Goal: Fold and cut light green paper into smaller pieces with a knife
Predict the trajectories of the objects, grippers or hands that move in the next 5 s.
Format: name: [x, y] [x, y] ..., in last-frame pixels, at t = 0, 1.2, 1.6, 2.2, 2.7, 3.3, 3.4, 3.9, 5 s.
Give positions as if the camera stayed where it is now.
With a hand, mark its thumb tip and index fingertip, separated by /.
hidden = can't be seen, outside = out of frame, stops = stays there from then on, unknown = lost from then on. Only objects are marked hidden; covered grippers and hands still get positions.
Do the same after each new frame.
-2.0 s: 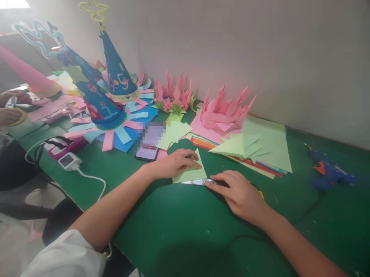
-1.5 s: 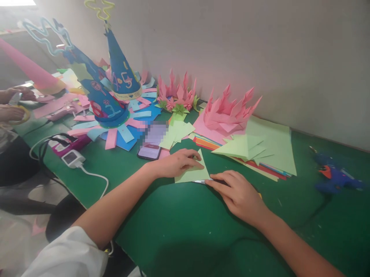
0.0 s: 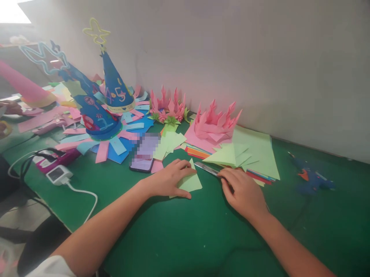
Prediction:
light green paper sheet: [190, 182] [189, 185] [190, 187] [190, 188] [189, 188] [190, 191] [191, 191] [190, 191] [202, 183]
yellow and black utility knife: [223, 176] [246, 184] stops
small folded light green paper strip: [163, 145] [163, 145] [167, 140] [168, 139] [169, 129] [165, 142] [166, 142] [169, 141] [170, 142]
left hand: [192, 200]/[198, 174] [188, 181]/[191, 169] [175, 151]/[178, 147] [178, 150]/[182, 140] [170, 142]/[178, 131] [181, 156]/[181, 146] [182, 158]/[182, 147] [183, 157]/[182, 147] [203, 196]/[208, 167]
right hand: [225, 178]/[219, 175] [201, 201]/[196, 174] [201, 201]/[193, 185] [201, 200]/[193, 184] [201, 201]/[193, 184] [201, 201]/[194, 187] [201, 201]/[194, 187] [202, 201]/[194, 188] [215, 190]/[210, 189]

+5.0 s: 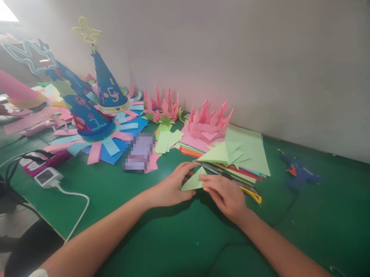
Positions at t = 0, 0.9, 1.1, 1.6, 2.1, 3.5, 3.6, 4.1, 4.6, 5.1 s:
light green paper sheet: [195, 181] [189, 172] [190, 175] [190, 175] [191, 186] [194, 186] [193, 185] stops
yellow and black utility knife: [234, 181] [234, 181] [234, 181] [234, 181] [234, 181] [234, 181] [234, 181] [225, 173] [259, 154] [258, 160]
left hand: [196, 194]/[201, 165] [191, 179]/[191, 163] [192, 183]/[194, 168] [187, 175]/[190, 166] [195, 182]/[196, 185] [194, 183]/[189, 179] [193, 182]/[188, 179] stops
right hand: [207, 188]/[202, 187] [201, 185]/[197, 174] [209, 183]/[199, 181] [202, 183]/[203, 188] [201, 182]/[209, 185] [200, 181]/[204, 185] [209, 178]/[213, 181] [225, 177]/[227, 173] [259, 158]/[261, 157] [224, 180]/[214, 177]

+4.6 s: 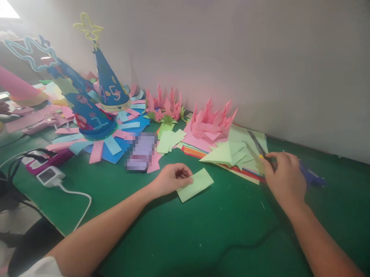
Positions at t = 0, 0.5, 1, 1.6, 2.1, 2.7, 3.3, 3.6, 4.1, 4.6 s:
left hand: [194, 182]/[189, 179] [195, 181]/[189, 177] [198, 188]/[192, 179] [194, 186]/[191, 180] [191, 183]/[192, 186] [190, 184]/[193, 190] [184, 180]/[194, 189] [181, 177]/[195, 188] [188, 185]/[195, 187] [188, 197]/[192, 190]
right hand: [264, 159]/[265, 158] [227, 182]/[217, 179] [211, 182]/[213, 171] [210, 183]/[213, 176] [210, 184]/[208, 178] [209, 185]/[203, 186] [210, 190]/[199, 190] [200, 203]/[192, 195] [200, 205]/[189, 196] [198, 213]/[186, 201]

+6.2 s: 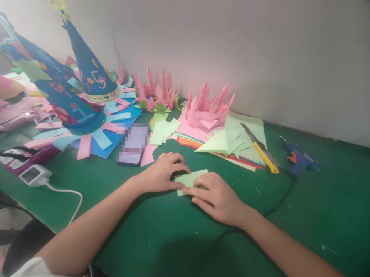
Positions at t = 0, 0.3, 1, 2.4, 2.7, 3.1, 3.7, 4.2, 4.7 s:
light green paper sheet: [191, 181] [193, 181] [195, 179] [197, 168] [198, 170] [196, 170] stops
left hand: [187, 189]/[189, 174] [188, 195]/[190, 173] [185, 186]/[200, 170] [189, 176]/[184, 179] [188, 177]/[183, 179] [186, 174]/[186, 179] [185, 173]/[185, 179] [184, 173]/[185, 177] [183, 174]/[187, 175]
right hand: [196, 197]/[185, 188] [201, 185]/[199, 169] [202, 183]/[199, 168] [208, 177]/[207, 181] [210, 176]/[207, 177] [208, 178]/[202, 179] [207, 173]/[203, 176] [207, 172]/[207, 175] [206, 172]/[207, 175]

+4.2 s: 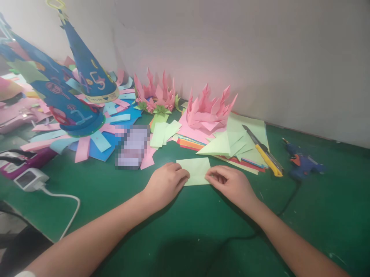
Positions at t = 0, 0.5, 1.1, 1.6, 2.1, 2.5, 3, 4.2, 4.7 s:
left hand: [185, 177]/[186, 180] [184, 177]/[188, 179] [186, 181]/[196, 185] [182, 185]/[201, 181] [185, 182]/[200, 182] [187, 181]/[201, 183] [184, 181]/[200, 183] [185, 179]/[194, 184] [197, 190]/[197, 191]
right hand: [209, 176]/[209, 179] [208, 176]/[208, 179] [208, 176]/[210, 178] [207, 177]/[212, 180] [207, 176]/[213, 180] [203, 193]/[197, 188] [214, 186]/[211, 191] [215, 185]/[210, 189] [209, 178]/[203, 161]

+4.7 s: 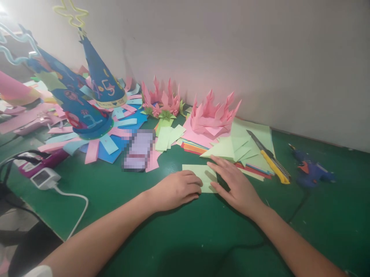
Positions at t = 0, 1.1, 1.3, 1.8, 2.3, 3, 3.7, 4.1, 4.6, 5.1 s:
light green paper sheet: [202, 178] [204, 182] [205, 180] [206, 185] [203, 189] stops
left hand: [201, 195]/[201, 195] [202, 198]/[204, 198] [201, 197]/[204, 198] [199, 195]/[200, 198] [196, 192]/[194, 183] [197, 194]/[198, 181] [197, 193]/[198, 185] [198, 192]/[198, 186] [197, 187]/[197, 191] [194, 188]/[196, 194]
right hand: [213, 183]/[207, 165] [207, 186]/[204, 169] [210, 184]/[208, 163] [214, 181]/[206, 170] [212, 185]/[201, 182] [213, 179]/[207, 181] [212, 190]/[203, 188] stops

